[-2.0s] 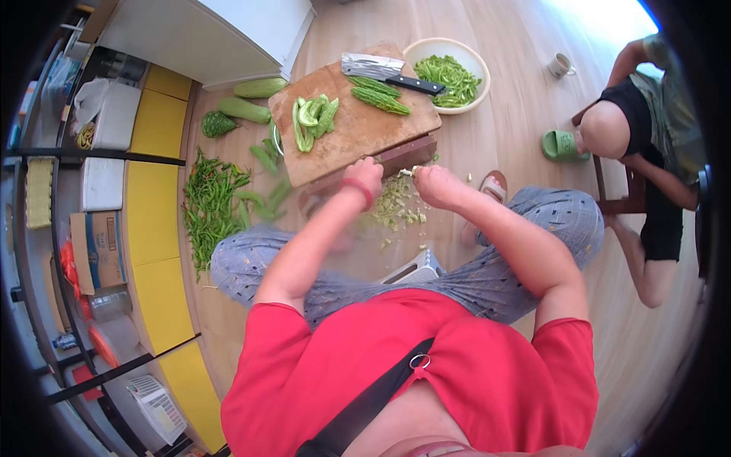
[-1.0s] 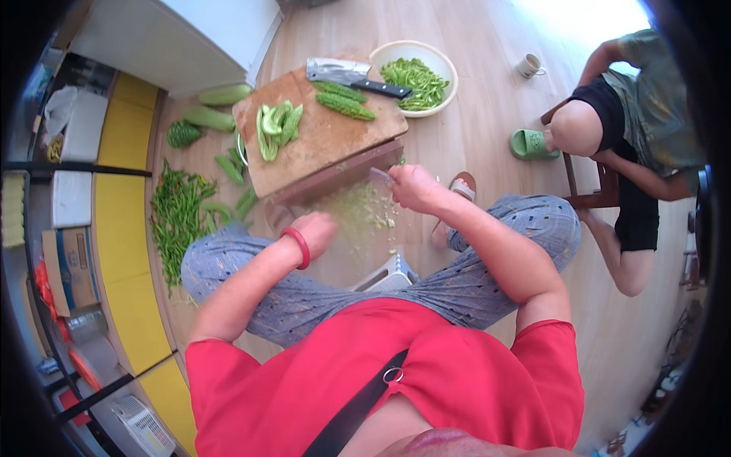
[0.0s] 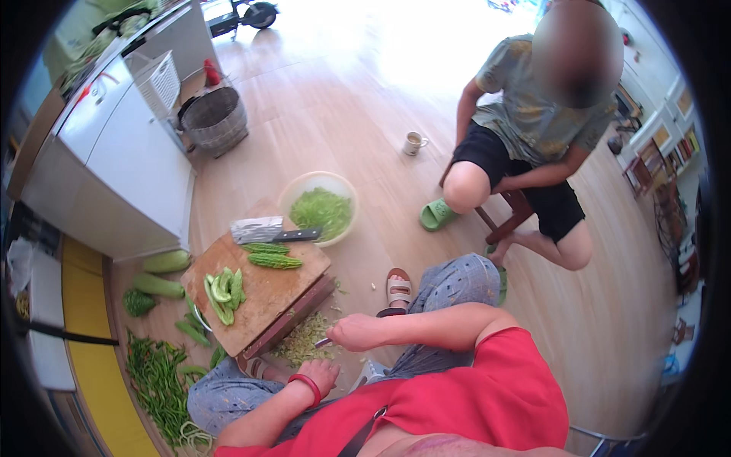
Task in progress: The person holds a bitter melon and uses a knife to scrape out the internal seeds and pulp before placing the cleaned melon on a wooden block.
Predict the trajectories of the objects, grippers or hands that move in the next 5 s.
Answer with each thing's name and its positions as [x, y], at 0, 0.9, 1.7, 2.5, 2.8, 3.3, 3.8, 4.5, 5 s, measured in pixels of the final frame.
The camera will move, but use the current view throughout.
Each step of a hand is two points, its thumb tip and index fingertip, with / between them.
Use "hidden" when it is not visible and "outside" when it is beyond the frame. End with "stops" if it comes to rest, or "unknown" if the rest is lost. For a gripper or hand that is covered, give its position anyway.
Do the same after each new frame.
metal spoon: [324, 340] [389, 206] [321, 263] [311, 280] [316, 277] [313, 282] [305, 296] [306, 298] [305, 310]
left hand: [334, 386]/[335, 368] [328, 394]/[330, 374] [332, 390]/[331, 373] [326, 381]/[320, 376] [331, 382]/[327, 369] [327, 381]/[326, 368] [319, 375]/[317, 366] [331, 380]/[328, 367] [334, 382]/[334, 377]
right hand: [339, 341]/[341, 338] [380, 192]/[371, 194] [326, 272]/[327, 276] [319, 291]/[322, 291] [323, 289]/[324, 287] [318, 289]/[321, 292] [315, 307]/[316, 306] [314, 306]/[316, 305] [313, 318]/[315, 317]

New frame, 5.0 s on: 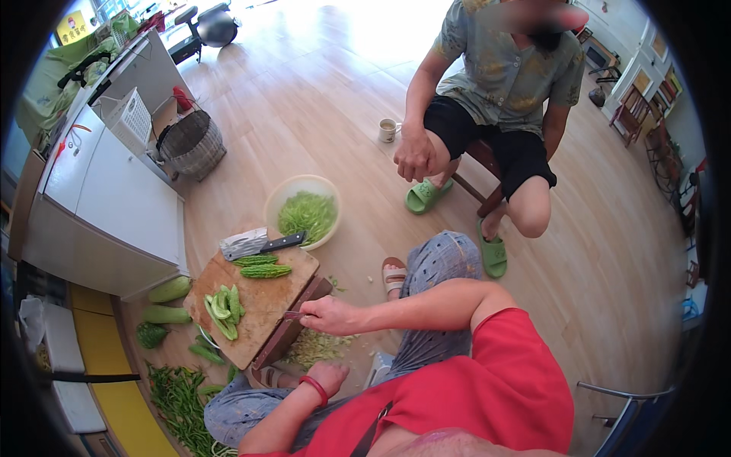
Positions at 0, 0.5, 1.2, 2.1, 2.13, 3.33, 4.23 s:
metal spoon: [295, 314] [338, 296] [332, 288] [333, 288] [333, 289] [327, 296] [303, 319]
bitter melon half: [265, 271] [265, 271] [266, 269] [298, 338] [298, 339] [295, 341] [304, 341]
left hand: [341, 379]/[341, 374] [350, 366]/[346, 360] [265, 263]/[246, 270] [289, 319]/[300, 308] [289, 320]/[300, 309] [285, 323]/[295, 314] [289, 325]/[295, 317]
right hand: [303, 321]/[306, 319] [309, 284]/[311, 288] [313, 280]/[319, 287] [312, 294]/[313, 291] [311, 297]/[314, 293] [304, 313]/[309, 303] [315, 326]/[318, 322]

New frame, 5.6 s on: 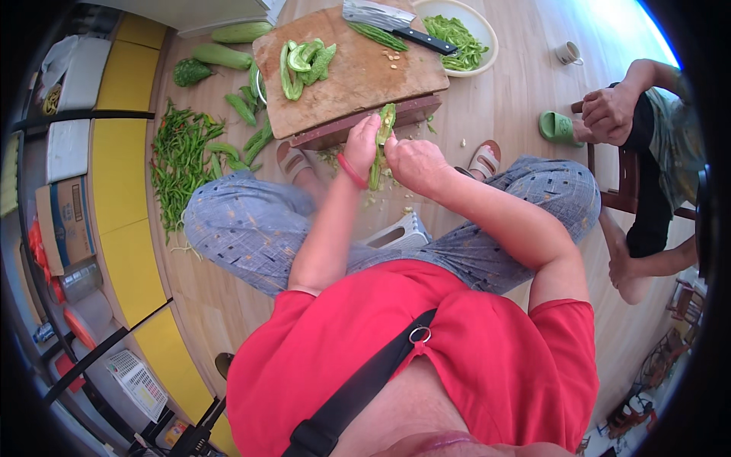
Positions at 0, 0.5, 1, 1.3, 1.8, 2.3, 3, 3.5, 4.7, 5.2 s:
metal spoon: [391, 139] [390, 161] [392, 140] [393, 169] [441, 126] [397, 109] [396, 105] [444, 131] [434, 155] [453, 147]
bitter melon half: [382, 144] [379, 142] [384, 145] [363, 130] [372, 133] [361, 112] [384, 139] [382, 137] stops
left hand: [374, 115]/[389, 123] [376, 112]/[396, 121] [379, 113]/[391, 122] [356, 99]/[372, 107] [357, 104]/[384, 107] [346, 100]/[367, 99] [376, 113]/[391, 117] [368, 109]/[390, 121] [365, 108]/[391, 115] [367, 106]/[393, 111]
right hand: [399, 154]/[402, 151] [400, 173]/[401, 167] [401, 158]/[404, 157] [403, 176]/[404, 172] [404, 128]/[410, 122] [394, 124]/[403, 124] [402, 128]/[411, 122] [401, 131]/[416, 122] [398, 157]/[400, 153] [384, 172]/[407, 144]

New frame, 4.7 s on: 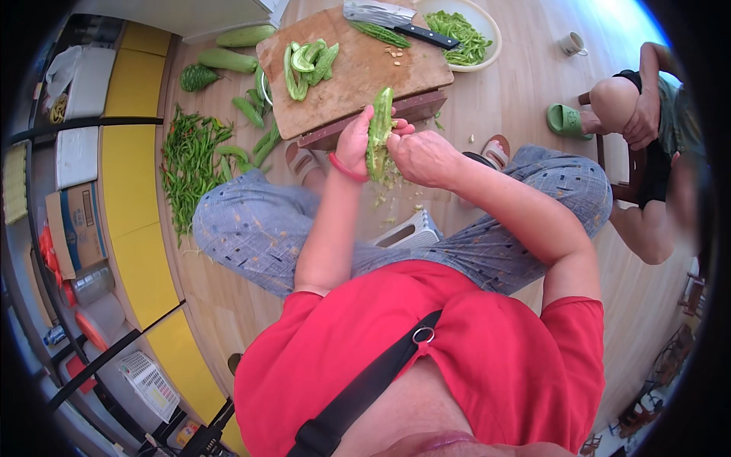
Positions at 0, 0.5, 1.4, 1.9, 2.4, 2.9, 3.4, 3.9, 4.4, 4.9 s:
metal spoon: [440, 151] [458, 142] [454, 149] [452, 151] [455, 144] [454, 136] [456, 138] [445, 138] [453, 145] [450, 135]
bitter melon half: [379, 135] [385, 132] [385, 136] [380, 120] [388, 121] [389, 118] [389, 121] [380, 115] stops
left hand: [369, 106]/[395, 113] [371, 105]/[397, 108] [369, 108]/[390, 114] [364, 100]/[396, 103] [379, 109]/[412, 114] [380, 106]/[411, 108] [378, 106]/[411, 108] [369, 104]/[401, 100] [374, 109]/[406, 108] [373, 104]/[407, 106]
right hand: [404, 154]/[406, 150] [390, 170]/[412, 140] [389, 170]/[412, 157] [389, 161]/[410, 148] [386, 158]/[412, 145] [391, 147]/[417, 134] [393, 151]/[414, 146] [395, 147]/[412, 134] [389, 161]/[408, 146] [385, 162]/[406, 141]

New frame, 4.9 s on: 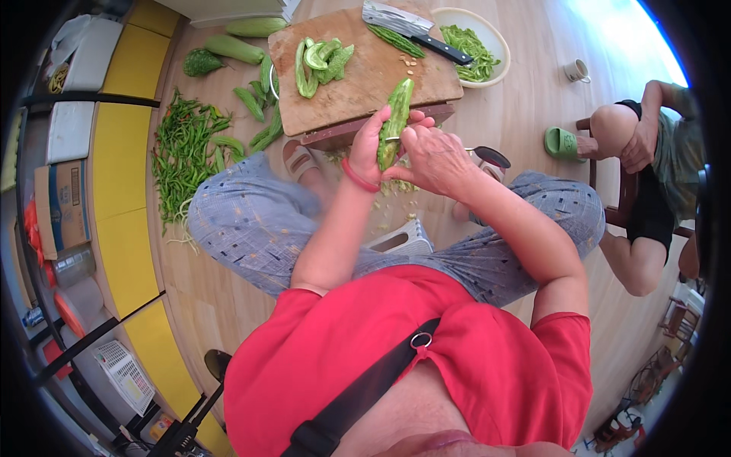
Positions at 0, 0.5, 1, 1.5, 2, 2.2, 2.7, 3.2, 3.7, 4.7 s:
metal spoon: [459, 149] [462, 160] [458, 162] [460, 151] [465, 162] [465, 164] [456, 154] [439, 164] [460, 142] [463, 157]
bitter melon half: [395, 123] [405, 139] [395, 133] [397, 124] [400, 132] [400, 134] [388, 123] [390, 123] [401, 117] [419, 122]
left hand: [386, 109]/[419, 115] [401, 123]/[424, 132] [389, 116]/[406, 123] [393, 108]/[414, 114] [398, 118]/[420, 126] [396, 119]/[416, 125] [384, 106]/[395, 105] [380, 106]/[404, 100] [393, 108]/[412, 102] [409, 126]/[422, 112]
right hand: [393, 168]/[416, 149] [393, 180]/[418, 166] [395, 170]/[415, 162] [395, 166]/[419, 143] [390, 176]/[418, 166] [391, 174]/[417, 165] [405, 154]/[420, 144] [402, 166]/[403, 158] [428, 131]/[428, 123] [428, 145]/[431, 142]

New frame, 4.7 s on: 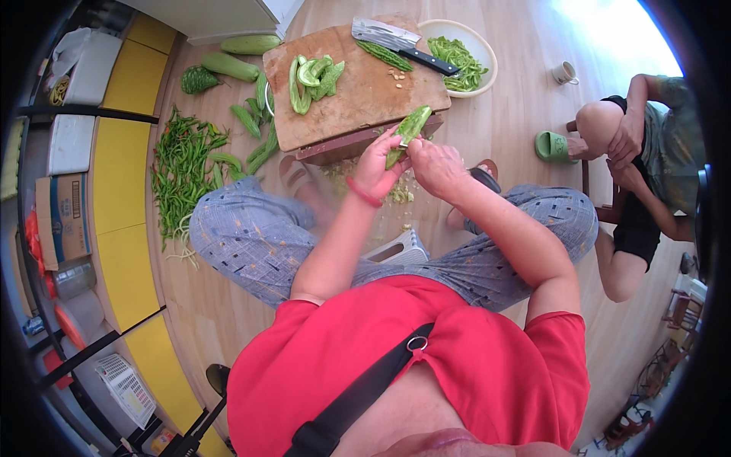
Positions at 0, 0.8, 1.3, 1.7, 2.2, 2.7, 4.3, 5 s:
metal spoon: [452, 166] [472, 162] [482, 162] [493, 158] [496, 156] [497, 152] hidden [436, 168]
bitter melon half: [408, 135] [439, 137] [454, 136] [467, 128] [472, 123] [474, 117] [419, 133] [402, 126]
left hand: [398, 139]/[410, 125] [403, 84]/[393, 76] [403, 91]/[406, 86] [425, 113]/[415, 87] [382, 158]/[380, 137] [436, 167]/[441, 155] [410, 134]/[417, 129] [388, 127]/[399, 130]
right hand: [418, 157]/[421, 154] [453, 125]/[455, 131] [464, 128]/[464, 130] [479, 121]/[481, 124] [484, 114]/[487, 118] [487, 109]/[490, 113] [424, 150]/[431, 147] [404, 173]/[408, 170]

